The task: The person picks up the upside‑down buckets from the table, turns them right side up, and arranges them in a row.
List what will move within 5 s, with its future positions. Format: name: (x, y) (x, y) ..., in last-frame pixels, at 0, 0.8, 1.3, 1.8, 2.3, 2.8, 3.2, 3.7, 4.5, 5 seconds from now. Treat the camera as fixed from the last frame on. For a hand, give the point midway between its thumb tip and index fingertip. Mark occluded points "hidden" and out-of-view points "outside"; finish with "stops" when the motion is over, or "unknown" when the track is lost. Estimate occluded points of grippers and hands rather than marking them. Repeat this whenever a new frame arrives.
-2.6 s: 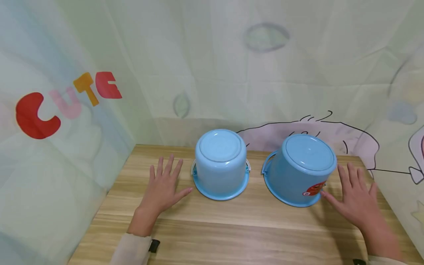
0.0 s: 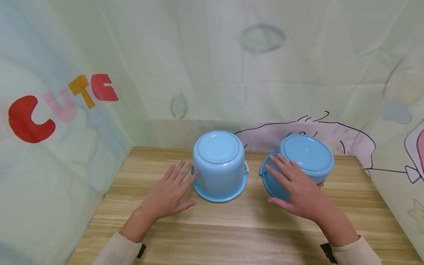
left hand: (190, 185) (190, 196) stops
right hand: (258, 182) (241, 191) (236, 192) (234, 193) (233, 193) (232, 193) (232, 192) (233, 191) (233, 192) (236, 194)

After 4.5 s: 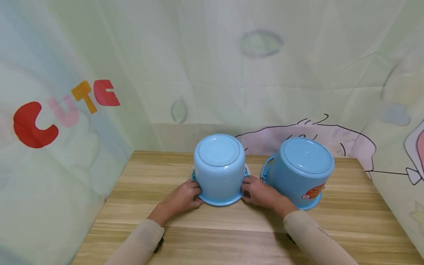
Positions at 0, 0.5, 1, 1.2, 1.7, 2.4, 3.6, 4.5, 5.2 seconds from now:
light blue bucket with white handle: (220, 170) (221, 171) (223, 172) (225, 171) (226, 166) (226, 159) (230, 145) (231, 152) (228, 160)
left hand: (193, 198) (193, 199) (194, 199) (193, 198) (192, 195) (193, 186) (192, 172) (194, 160) (192, 152)
right hand: (234, 195) (237, 198) (239, 202) (239, 201) (243, 197) (246, 189) (250, 177) (251, 164) (247, 152)

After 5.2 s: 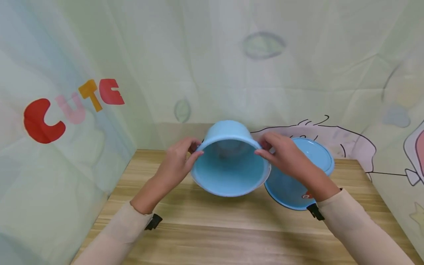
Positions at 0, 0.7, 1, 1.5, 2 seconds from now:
light blue bucket with white handle: (230, 158) (228, 166) (227, 168) (228, 169) (229, 174)
right hand: (248, 151) (244, 146) stops

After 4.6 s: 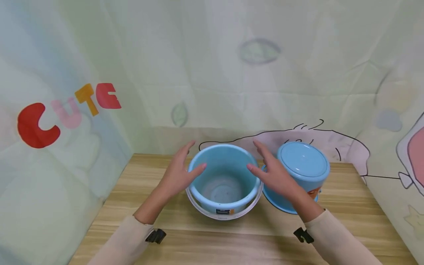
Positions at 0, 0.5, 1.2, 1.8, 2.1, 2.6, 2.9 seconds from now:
light blue bucket with white handle: (224, 182) (224, 182) (224, 179) (225, 172) (224, 168) (221, 162) (220, 161)
left hand: (193, 152) (192, 171) (194, 172) (195, 163) (194, 159) (193, 152) (191, 149)
right hand: (242, 152) (242, 168) (243, 167) (243, 159) (241, 153) (238, 148) (237, 146)

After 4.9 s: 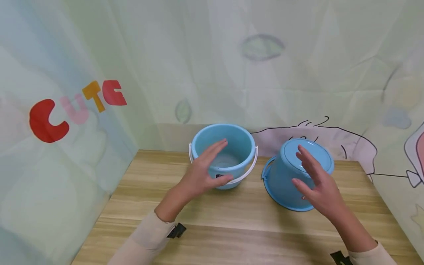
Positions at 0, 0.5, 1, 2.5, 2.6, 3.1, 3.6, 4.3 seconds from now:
left hand: (222, 161) (241, 178) (257, 194) (259, 194) (259, 194) (261, 194) (261, 194) (258, 192)
right hand: (286, 164) (313, 178) (321, 192) (309, 203) (309, 203) (307, 204) stops

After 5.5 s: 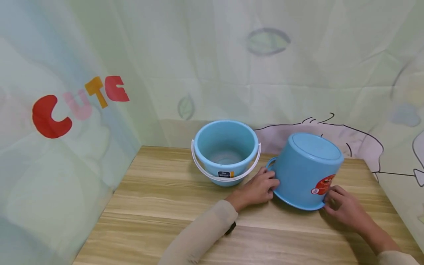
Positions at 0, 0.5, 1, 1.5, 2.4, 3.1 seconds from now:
blue bucket with red sticker: (307, 172) (311, 168) (320, 159) (322, 150) (318, 135) (319, 130)
left hand: (261, 188) (263, 186) (268, 181) (270, 172) (267, 162) (270, 159)
right hand: (313, 204) (318, 202) (331, 194) (332, 186) (346, 171) (352, 165)

